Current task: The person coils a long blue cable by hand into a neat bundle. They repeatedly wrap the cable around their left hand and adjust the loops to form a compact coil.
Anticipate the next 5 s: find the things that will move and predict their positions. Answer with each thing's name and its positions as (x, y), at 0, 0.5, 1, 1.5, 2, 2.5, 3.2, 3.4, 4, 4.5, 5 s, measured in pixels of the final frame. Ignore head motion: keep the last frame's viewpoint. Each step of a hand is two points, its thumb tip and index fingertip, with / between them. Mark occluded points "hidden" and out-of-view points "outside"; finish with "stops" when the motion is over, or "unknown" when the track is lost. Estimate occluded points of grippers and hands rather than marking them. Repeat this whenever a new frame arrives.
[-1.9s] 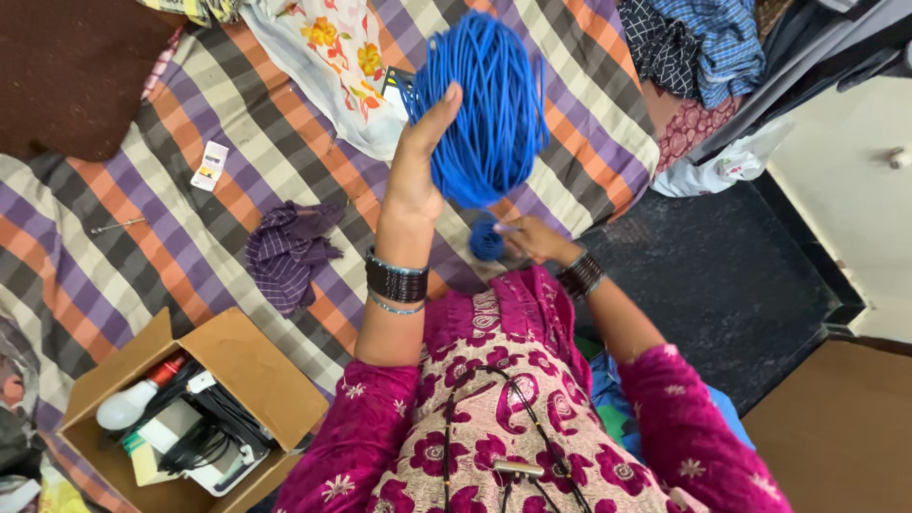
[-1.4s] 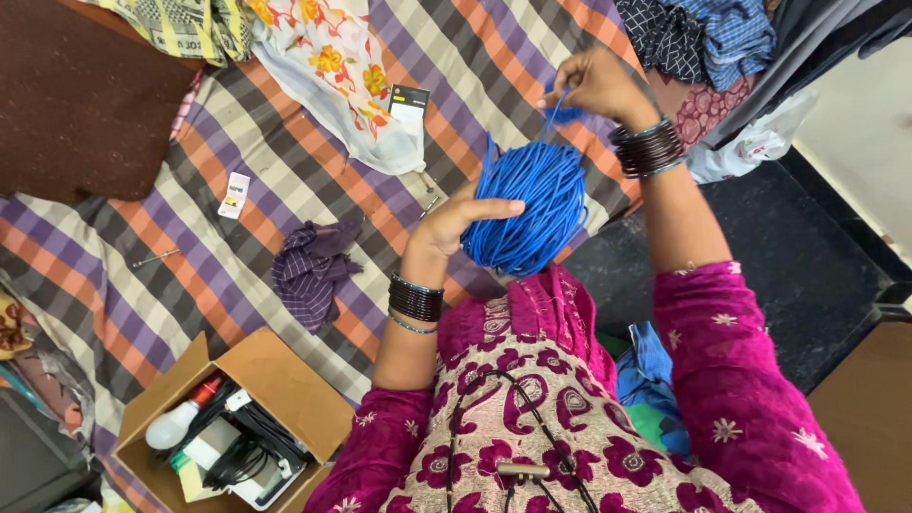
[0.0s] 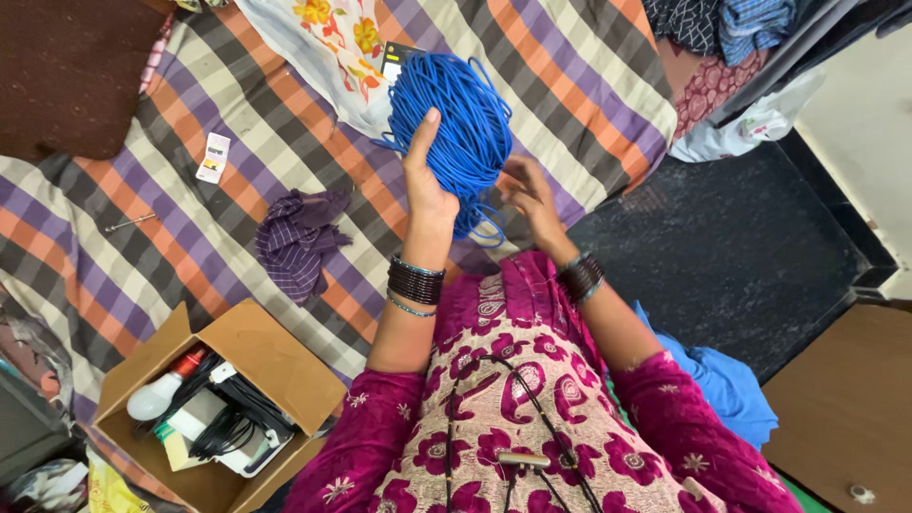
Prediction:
large blue cable coil: (452, 125) (451, 123) (393, 121) (395, 122) (420, 124) (432, 121) (404, 124) (383, 124) (370, 121) (399, 119) (400, 118)
small tangled blue cable bundle: (482, 221) (485, 220) (540, 204) (544, 185) (543, 189) (497, 216) (494, 170) (512, 151) (438, 226) (465, 194) (463, 220)
left hand: (432, 118)/(440, 98) (416, 119)/(431, 96) (370, 117)/(371, 93) (374, 118)/(371, 92) (405, 119)/(402, 94) (419, 118)/(419, 96) (387, 116)/(388, 93) (361, 115)/(365, 94) (345, 112)/(357, 90) (365, 115)/(380, 91) (357, 114)/(374, 89)
right hand: (508, 197)/(504, 160) (487, 221)/(479, 193) (554, 192)/(543, 171) (551, 176)/(546, 160) (551, 169)/(548, 162) (510, 212)/(486, 194) (528, 181)/(527, 175) (528, 205)/(522, 203) (465, 223)/(458, 215) (450, 205)/(474, 168) (478, 215)/(487, 206)

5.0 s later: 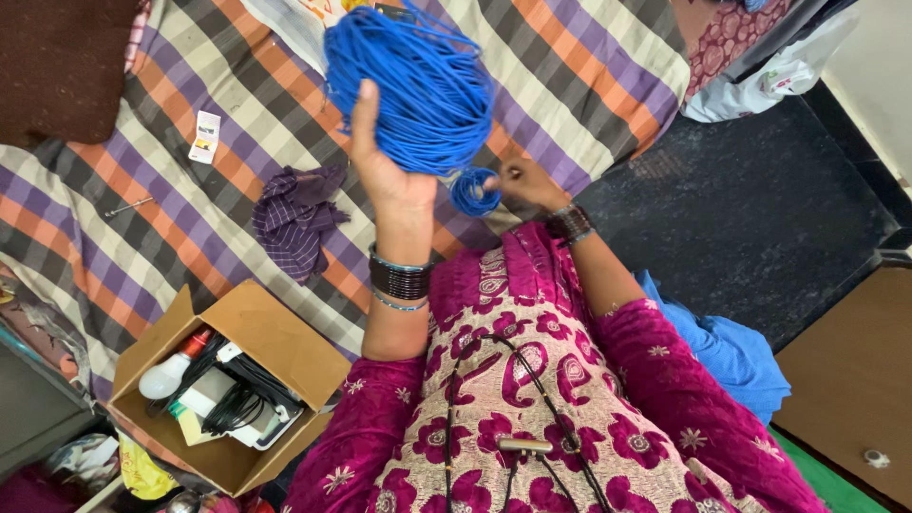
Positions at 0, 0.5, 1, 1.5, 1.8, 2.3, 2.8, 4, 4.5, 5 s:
large blue cable coil: (412, 90) (392, 95) (402, 95) (265, 111) (285, 111) (408, 104) (537, 181) (467, 127) (463, 102) (442, 105)
small tangled blue cable bundle: (475, 192) (428, 186) (445, 204) (528, 156) (528, 158) (515, 201) hidden hidden (486, 193) (531, 172)
left hand: (365, 89)/(382, 58) (342, 93)/(359, 59) (340, 102)/(362, 63) (208, 123)/(223, 75) (233, 118)/(244, 76) (370, 102)/(385, 72) (518, 214)/(534, 149) (472, 129)/(470, 105) (456, 103)/(449, 78) (403, 94)/(421, 75)
right hand: (490, 187)/(499, 177) (445, 188)/(440, 138) (444, 186)/(441, 167) (559, 153)/(570, 135) (559, 145)/(563, 119) (468, 178)/(463, 178) (525, 63)/(523, 70) (501, 192)/(522, 143) (465, 207)/(487, 141) (534, 187)/(547, 171)

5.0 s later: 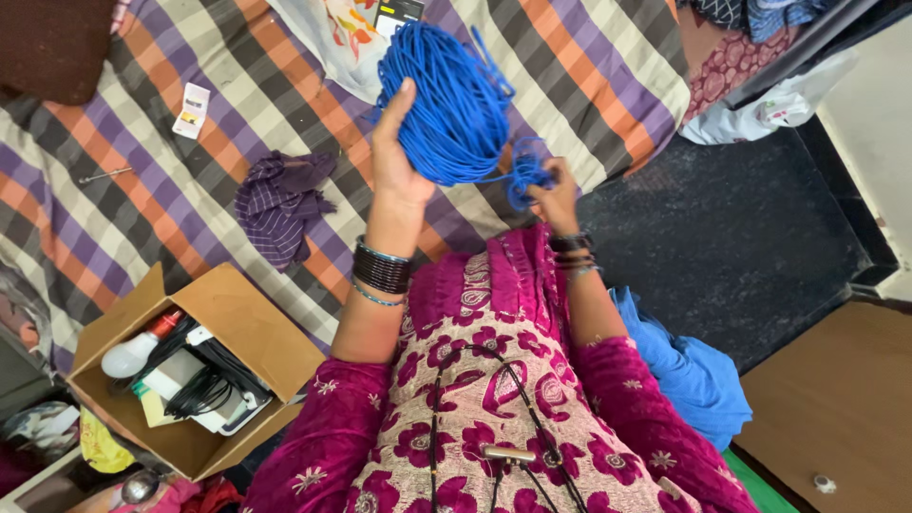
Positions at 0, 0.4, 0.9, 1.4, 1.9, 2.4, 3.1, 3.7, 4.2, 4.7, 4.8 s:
large blue cable coil: (446, 105) (468, 155) (486, 146) stops
small tangled blue cable bundle: (529, 175) (629, 172) (623, 179) (646, 155) (629, 155) (664, 146) (620, 162) (586, 171) (570, 174) (583, 170) (585, 167)
left hand: (407, 89)/(427, 70) (477, 147)/(474, 137) (518, 135)/(490, 144) (530, 155)/(494, 180) (584, 172)/(566, 158) (567, 190)/(553, 176) (543, 153)/(544, 90) (503, 99)/(516, 139) (520, 114)/(527, 151) (529, 124)/(542, 139) (525, 121)/(542, 121)
right hand: (530, 191)/(545, 176) (650, 185)/(658, 186) (644, 192)/(656, 193) (659, 174)/(676, 181) (644, 175)/(659, 182) (643, 165)/(653, 185) (633, 178)/(644, 194) (600, 187)/(616, 194) (576, 189)/(581, 179) (575, 179)/(588, 166) (587, 179)/(593, 165)

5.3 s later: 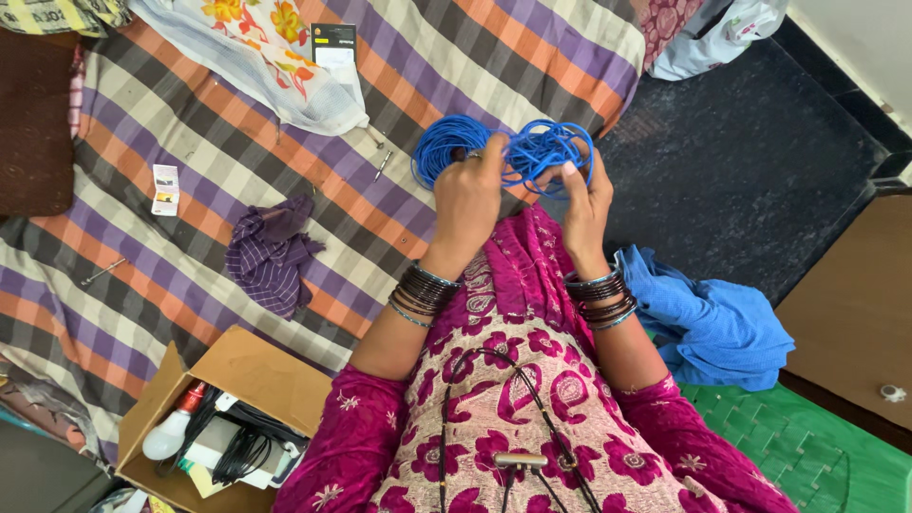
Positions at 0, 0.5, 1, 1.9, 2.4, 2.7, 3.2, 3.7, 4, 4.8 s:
small tangled blue cable bundle: (547, 152) (538, 147) (540, 150) (544, 144) (555, 122) (553, 130) (567, 126) (643, 108) (618, 127) (610, 121)
left hand: (503, 160)/(503, 139) (529, 175)/(518, 175) (533, 183)/(523, 135) (512, 158)/(504, 154) (541, 186)/(520, 187) (480, 137)/(462, 149) (519, 215)/(490, 220) (399, 132)/(375, 145) (355, 89)/(331, 109) (350, 143)/(337, 154)
right hand: (570, 164)/(562, 137) (573, 165)/(554, 141) (555, 161)/(563, 134) (578, 146)/(574, 131) (642, 139)/(602, 127) (619, 140)/(587, 142) (613, 160)/(598, 112) (680, 136)/(671, 136) (659, 139)/(655, 143) (657, 124)/(647, 121)

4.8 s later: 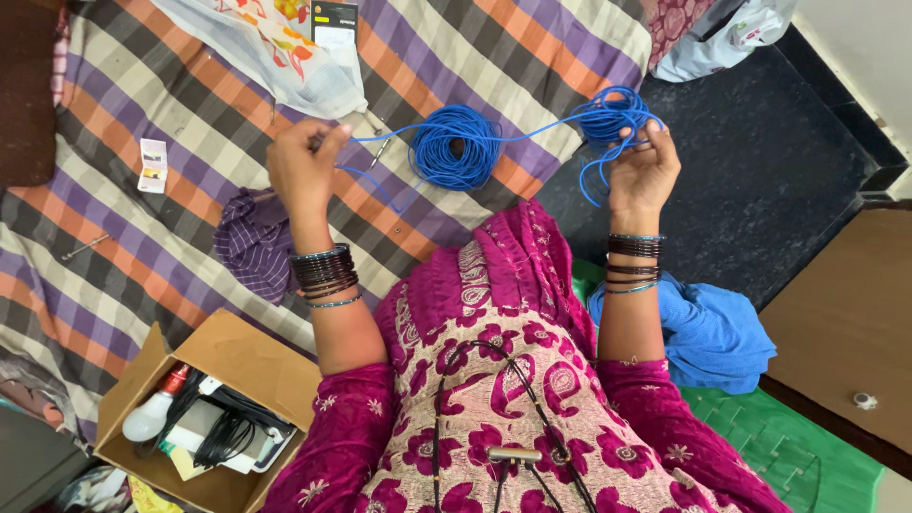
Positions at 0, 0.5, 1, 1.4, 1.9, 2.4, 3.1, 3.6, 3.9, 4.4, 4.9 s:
small tangled blue cable bundle: (613, 118) (577, 106) (557, 120) (535, 140) (578, 30) (539, 111) (587, 115) (529, 125) (554, 122) (556, 164) hidden
left hand: (348, 126)/(334, 137) (389, 132)/(368, 116) (512, 151)/(542, 103) (481, 119)/(488, 106) (458, 117)/(468, 113) (366, 96)/(375, 92) (403, 88)/(413, 79) (469, 114)/(464, 90) (393, 144)/(402, 115) (434, 113)/(431, 111) (414, 145)/(422, 151)
right hand: (659, 123)/(650, 120) (601, 144)/(609, 133) (594, 155)/(573, 152) (547, 161)/(554, 170) (596, 51)/(601, 39) (651, 58)/(635, 64) (691, 43)/(715, 13) (548, 72)/(537, 68) (749, 10)/outside (450, 138)/(434, 90) outside

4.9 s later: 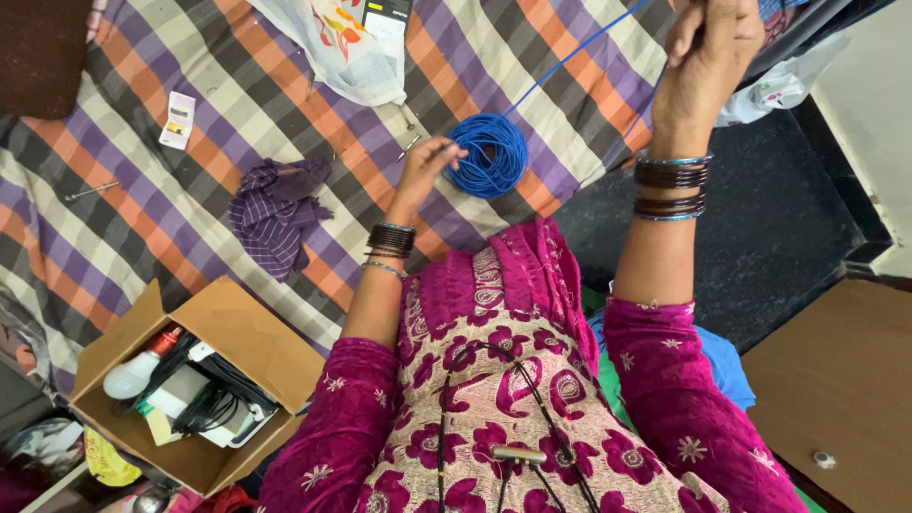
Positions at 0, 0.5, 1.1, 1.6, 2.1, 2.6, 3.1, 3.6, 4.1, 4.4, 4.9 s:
large blue cable coil: (486, 155) (486, 155) (469, 155) (464, 144) (471, 149) (471, 148) (469, 155) (471, 157) (477, 149) (482, 147) (487, 139)
left hand: (454, 145)/(460, 152) (418, 136)/(431, 140) (431, 130)/(436, 125) (443, 126)/(447, 118) (458, 133)/(450, 121) (462, 145)/(441, 123) (470, 175)/(437, 145) (470, 162)/(434, 142) (465, 142)/(470, 142) (483, 157)/(453, 131) (480, 147)/(459, 131)
right hand: outside/(704, 14) (589, 62)/(580, 59) (487, 134)/(491, 122) (464, 153)/(469, 125) (464, 166)/(476, 124) (475, 133)/(481, 119) (475, 135)/(494, 113) (480, 154)/(478, 159) (464, 176)/(482, 128) (472, 172)/(495, 123) (510, 143)/(518, 125)

